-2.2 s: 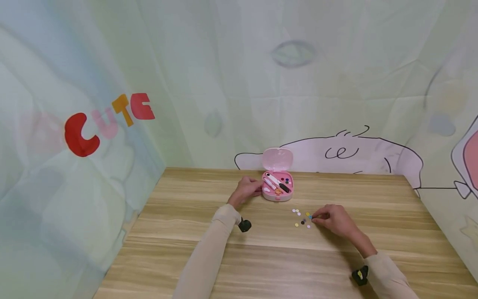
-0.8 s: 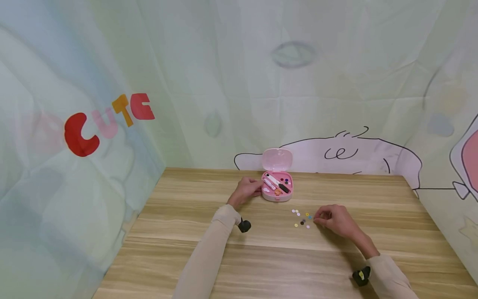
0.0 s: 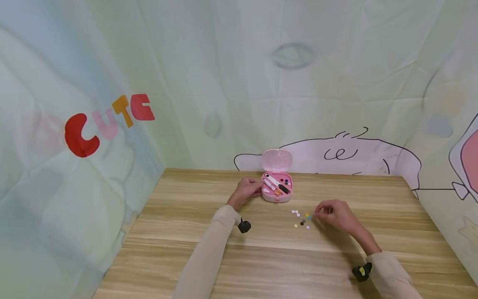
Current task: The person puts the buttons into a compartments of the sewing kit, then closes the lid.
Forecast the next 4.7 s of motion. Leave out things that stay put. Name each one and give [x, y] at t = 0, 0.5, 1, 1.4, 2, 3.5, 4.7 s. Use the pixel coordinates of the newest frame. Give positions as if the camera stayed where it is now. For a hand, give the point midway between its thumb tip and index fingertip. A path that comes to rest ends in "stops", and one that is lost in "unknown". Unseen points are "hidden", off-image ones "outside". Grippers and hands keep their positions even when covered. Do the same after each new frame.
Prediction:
dark teal button: [314, 214] [309, 208] [300, 199] [293, 192] [291, 180] hidden hidden
right hand: [306, 213] [300, 206] [291, 199] [285, 190] [281, 178] [285, 173] [301, 210]

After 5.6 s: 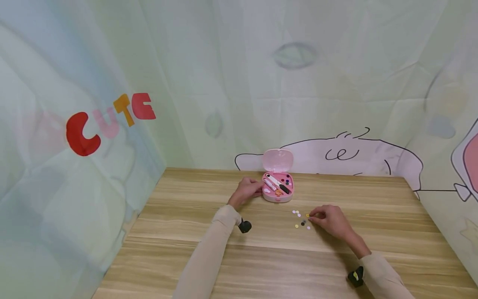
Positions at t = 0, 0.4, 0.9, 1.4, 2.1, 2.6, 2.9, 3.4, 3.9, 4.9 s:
green button: [309, 219] [310, 219] [311, 219] [311, 212] [304, 197] [296, 186] [293, 182] [291, 175] [288, 173] hidden
right hand: [299, 216] [300, 217] [301, 217] [302, 211] [294, 196] [287, 184] [284, 179] [281, 173] [278, 169] [287, 179]

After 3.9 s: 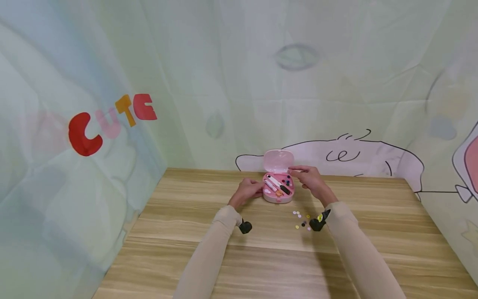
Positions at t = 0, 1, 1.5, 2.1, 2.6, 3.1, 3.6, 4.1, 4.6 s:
mustard yellow button: [308, 217] [308, 217] [308, 217] [308, 217] [306, 216] [306, 216] [307, 216] [309, 211] [303, 200]
right hand: [279, 170] [288, 180] [294, 195] [297, 213] [297, 215] [296, 216] [299, 215] [299, 208] [294, 198]

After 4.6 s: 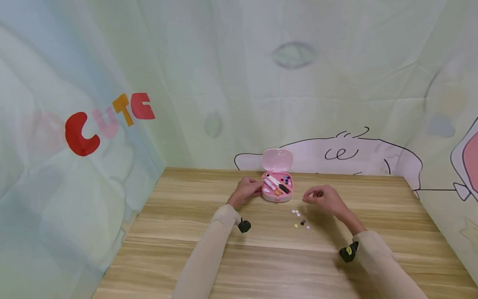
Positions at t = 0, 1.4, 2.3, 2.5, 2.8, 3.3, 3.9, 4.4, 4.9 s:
mustard yellow button: [303, 199] [288, 175] [282, 181] stops
right hand: [294, 198] [280, 176] [279, 175] [280, 176] [285, 180] [290, 196] [294, 213] [294, 218] [294, 220]

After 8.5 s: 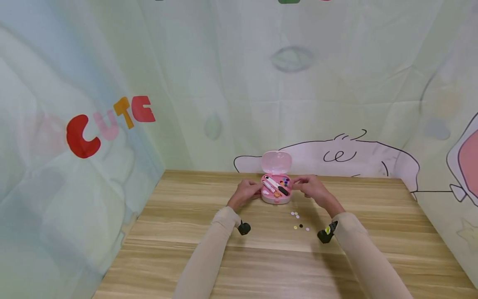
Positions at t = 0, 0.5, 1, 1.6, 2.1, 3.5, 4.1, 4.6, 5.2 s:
right hand: [280, 185] [278, 180] [277, 177] [279, 178] [283, 184] [296, 226] [297, 228] [297, 229] [297, 221]

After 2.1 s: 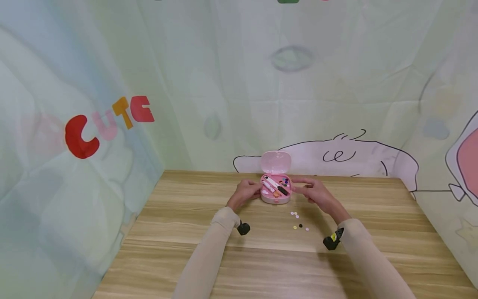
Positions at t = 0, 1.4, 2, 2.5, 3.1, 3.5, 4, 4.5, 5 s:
lavender button: [307, 228] [307, 228] [306, 229] [306, 229] [305, 222] [303, 210] [299, 187] [292, 178] [287, 174]
right hand: [282, 184] [295, 226] [296, 228] [297, 229] [297, 221] [293, 209] [291, 187] [284, 178] [279, 172]

